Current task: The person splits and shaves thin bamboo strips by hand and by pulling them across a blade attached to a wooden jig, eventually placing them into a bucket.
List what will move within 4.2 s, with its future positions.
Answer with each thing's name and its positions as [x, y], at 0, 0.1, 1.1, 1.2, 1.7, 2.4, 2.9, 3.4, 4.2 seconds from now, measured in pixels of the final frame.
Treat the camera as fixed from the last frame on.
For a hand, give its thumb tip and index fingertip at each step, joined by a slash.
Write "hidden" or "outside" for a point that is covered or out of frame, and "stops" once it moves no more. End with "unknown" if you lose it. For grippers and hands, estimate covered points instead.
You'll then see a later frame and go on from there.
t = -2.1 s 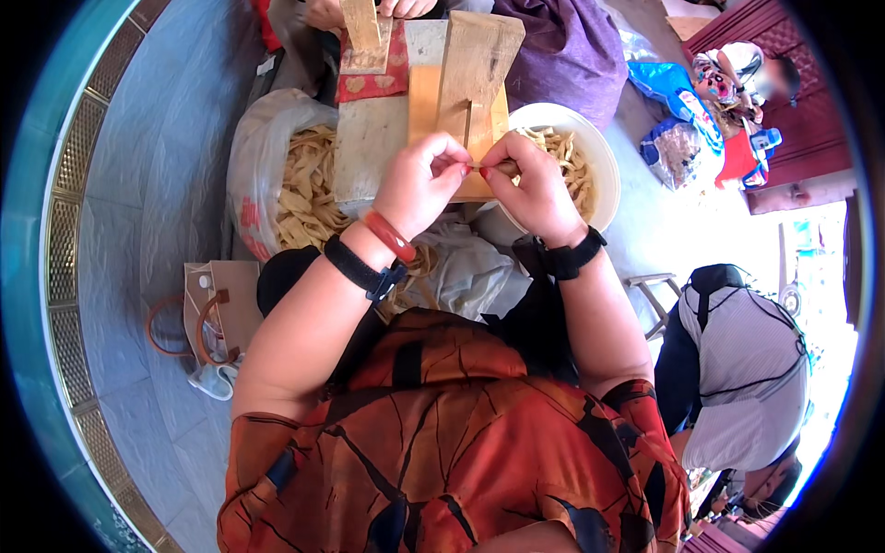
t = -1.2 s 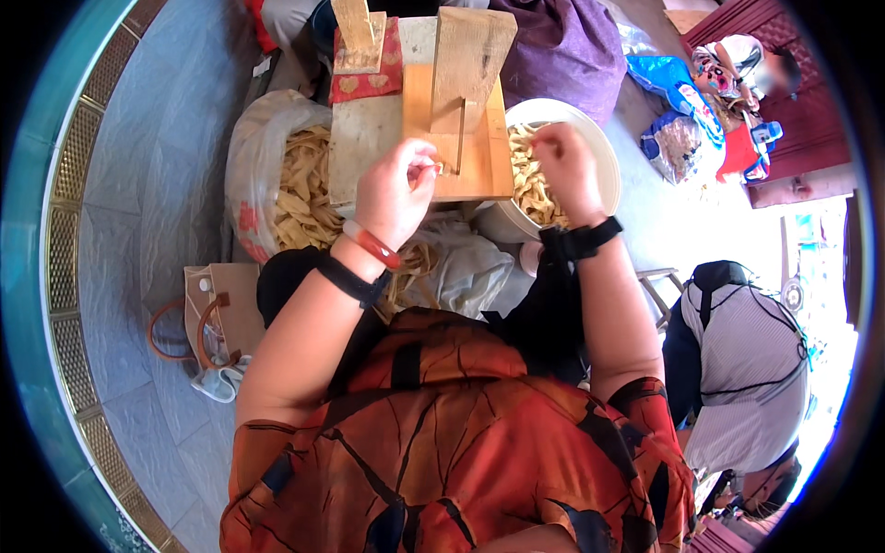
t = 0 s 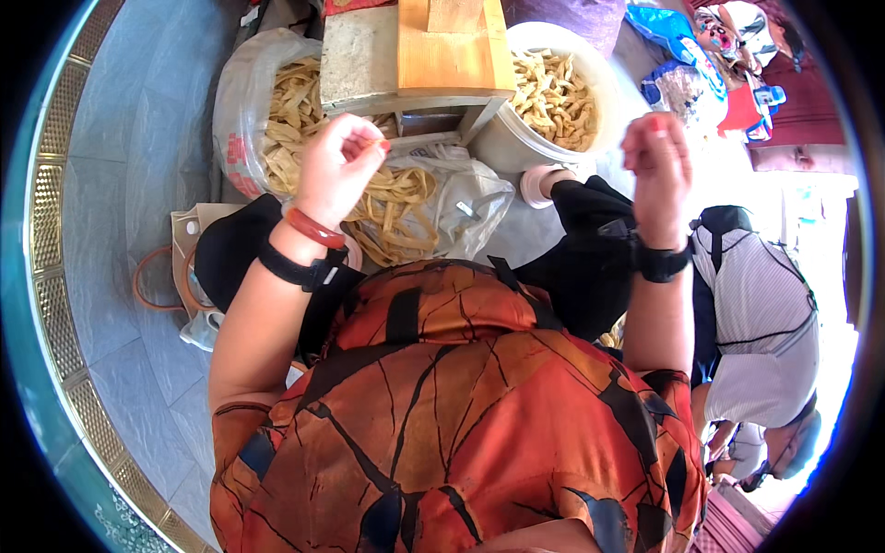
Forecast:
flat metal blade: [465, 209] [465, 209] [461, 210] [462, 208] [465, 190] [477, 130] [438, 137] [425, 140] [445, 97]
left hand: [383, 145]/[377, 139] [409, 161]/[406, 158] [426, 173]/[432, 169] [421, 167]/[427, 161] [448, 175]/[451, 167] [367, 96]/[381, 104] [432, 146]/[446, 116] [428, 146]/[429, 141] [442, 120]/[444, 111]
right hand: [656, 122]/[637, 127] [587, 142]/[576, 146] [468, 213]/[459, 206] [467, 215]/[455, 208] [453, 211]/[454, 213] [537, 128]/[533, 124] [495, 130]/[488, 126] [463, 141]/[453, 144] [471, 116]/[480, 116]

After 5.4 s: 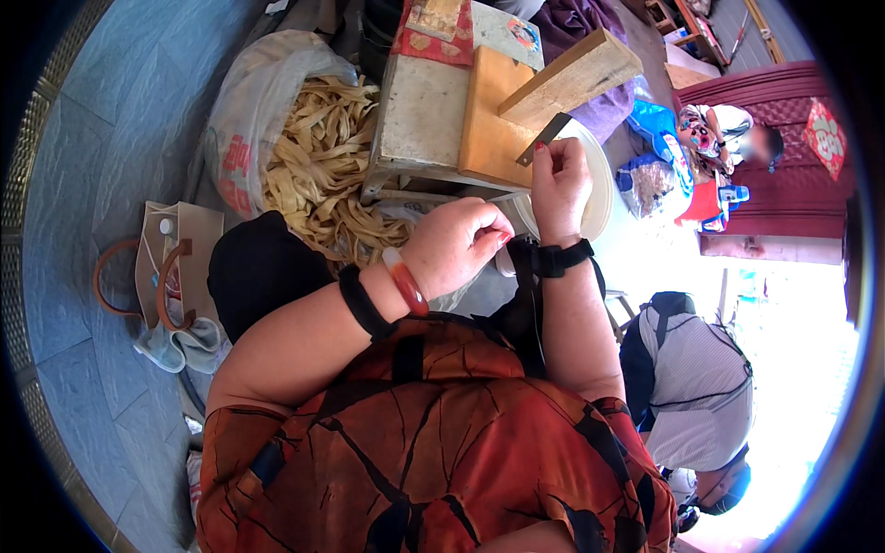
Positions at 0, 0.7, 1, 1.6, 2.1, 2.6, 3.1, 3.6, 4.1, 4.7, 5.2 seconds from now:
long pale yellow strip: hidden hidden hidden hidden hidden hidden hidden [418, 238] [464, 247] [440, 278] [397, 224]
left hand: [499, 235]/[504, 233] [501, 238]/[506, 237] [501, 240]/[506, 237] [497, 242]/[502, 239] [476, 204]/[479, 202] [342, 137]/[367, 126] [324, 93]/[362, 140] [342, 119]/[390, 135] [431, 186]/[436, 228] [375, 191]/[379, 200] [433, 257]/[432, 248]
right hand: [541, 148]/[546, 156] [541, 140]/[545, 149] [540, 141]/[544, 149] [541, 140]/[544, 148] [537, 136]/[544, 144] [423, 275]/[428, 274] [416, 250]/[411, 245] [433, 226]/[432, 216] [495, 244]/[478, 242] [515, 366]/[512, 350] [448, 241]/[430, 228]

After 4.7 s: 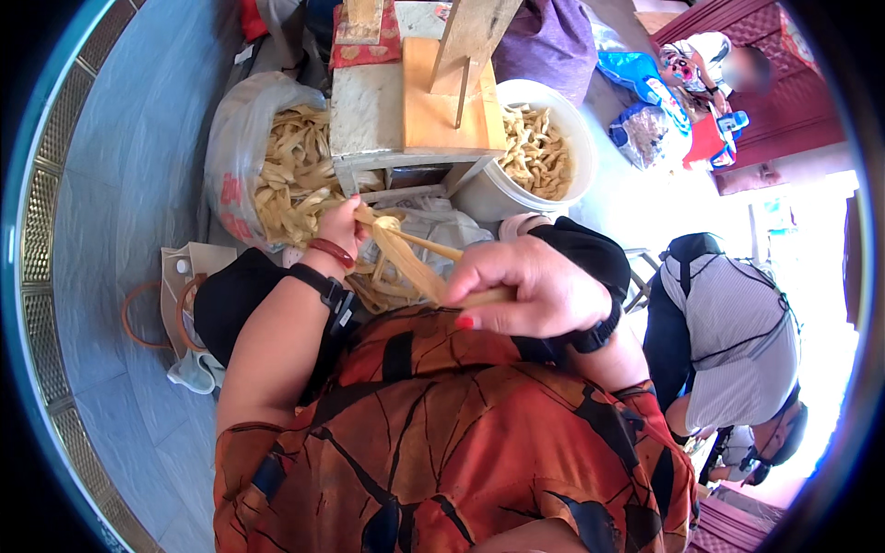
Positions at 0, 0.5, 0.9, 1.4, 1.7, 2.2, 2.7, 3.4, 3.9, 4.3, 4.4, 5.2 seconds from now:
long pale yellow strip: [412, 256] [367, 216] [362, 224] [366, 219] [387, 241] [396, 211] [321, 215] [413, 192] [447, 227] [478, 197] [442, 185] [462, 215]
left hand: [354, 195]/[360, 203] [408, 240]/[407, 232] [425, 273]/[413, 275] [320, 199]/[325, 210] [326, 171]/[335, 178] [365, 198]/[413, 201] [239, 150]/[261, 150] [398, 207]/[417, 212] [435, 230]/[441, 247] [450, 209]/[443, 227] [424, 180]/[440, 188] [446, 229]/[460, 204]
right hand: [464, 317]/[458, 300] [412, 220]/[399, 213] [386, 239]/[379, 238] [395, 243]/[383, 244] [442, 218]/[448, 217] [419, 206]/[400, 191] [461, 250]/[454, 235] [423, 245]/[408, 225] [466, 232]/[461, 210] [524, 196]/[522, 182] [492, 223]/[475, 198] [472, 223]/[473, 216]

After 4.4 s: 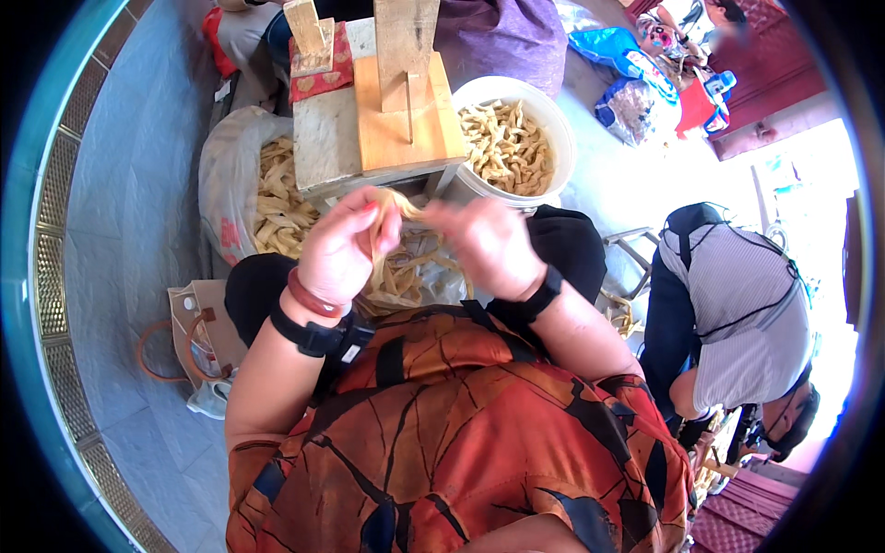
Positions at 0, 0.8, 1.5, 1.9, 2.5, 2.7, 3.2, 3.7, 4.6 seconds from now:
long pale yellow strip: [394, 206] [431, 227] [434, 239] [430, 223] [429, 217] [413, 222] [413, 222] [403, 117] [412, 213]
left hand: [372, 206]/[390, 211] [418, 243]/[429, 216] [426, 234]/[433, 228] [424, 228]/[427, 207] [421, 217]/[425, 210] [404, 194]/[408, 199] [408, 186]/[407, 187] [386, 116]/[381, 128] [399, 229]/[417, 205]
right hand: [454, 234]/[431, 212] [441, 234]/[441, 227] [437, 210]/[439, 215] [436, 230]/[426, 208] [438, 217]/[439, 236] [428, 225]/[441, 242] [439, 229]/[445, 219] [450, 117]/[447, 110] [420, 262]/[410, 246]

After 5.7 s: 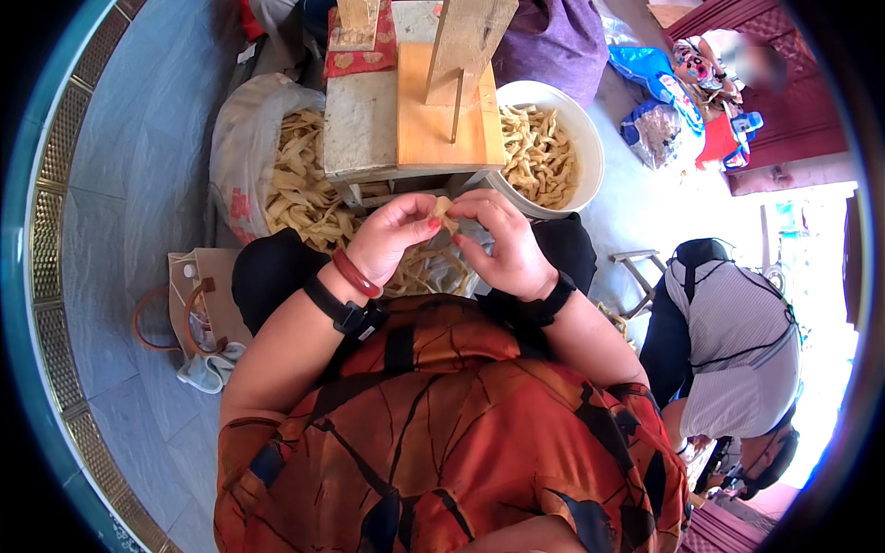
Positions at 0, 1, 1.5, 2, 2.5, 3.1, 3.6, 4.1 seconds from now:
long pale yellow strip: [444, 214] [440, 216] [421, 134] [426, 189] [459, 252] [458, 230] [446, 236] [442, 202]
left hand: [438, 224]/[447, 214] [429, 189]/[430, 205] [412, 124]/[403, 137] [404, 201]/[424, 191] [454, 254]/[461, 240] [449, 229]/[451, 221] [428, 195]/[432, 197] [431, 184]/[431, 198]
right hand: [463, 226]/[464, 216] [475, 223]/[482, 217] [506, 131]/[511, 114] [464, 249]/[454, 230] [462, 229]/[461, 225] [469, 229]/[471, 217] [469, 236]/[469, 233] [477, 204]/[481, 195]

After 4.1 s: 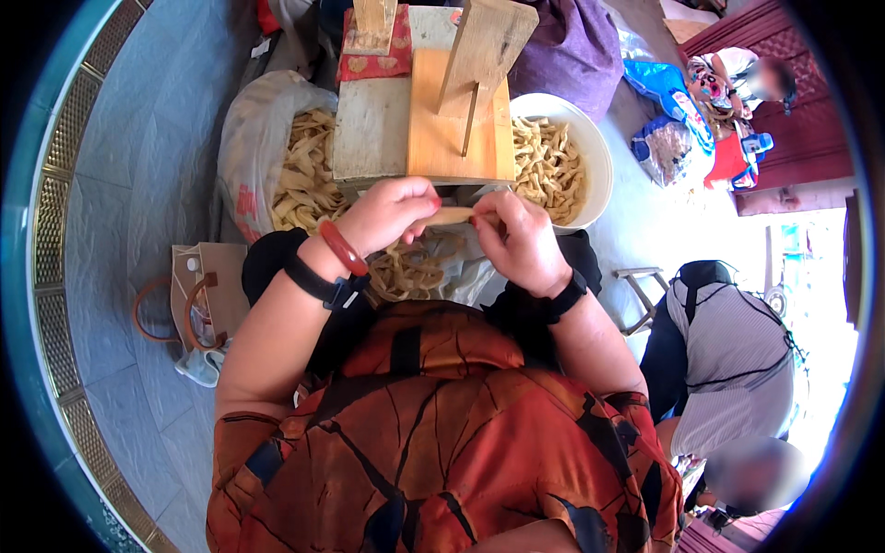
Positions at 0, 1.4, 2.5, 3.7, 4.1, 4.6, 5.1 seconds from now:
long pale yellow strip: [449, 216] [457, 276] [441, 242] [476, 204] [470, 216] [458, 285] [458, 239]
left hand: [439, 197]/[439, 210] [452, 265]/[458, 262] [418, 198]/[422, 202] [455, 200]/[447, 201] [431, 225]/[431, 243] [457, 270]/[467, 262] [459, 248]/[459, 238]
right hand: [484, 219]/[489, 211] [471, 258]/[465, 250] [472, 260]/[470, 272] [504, 203]/[501, 181] [515, 225]/[507, 211] [476, 262]/[468, 252] [479, 247]/[481, 230]

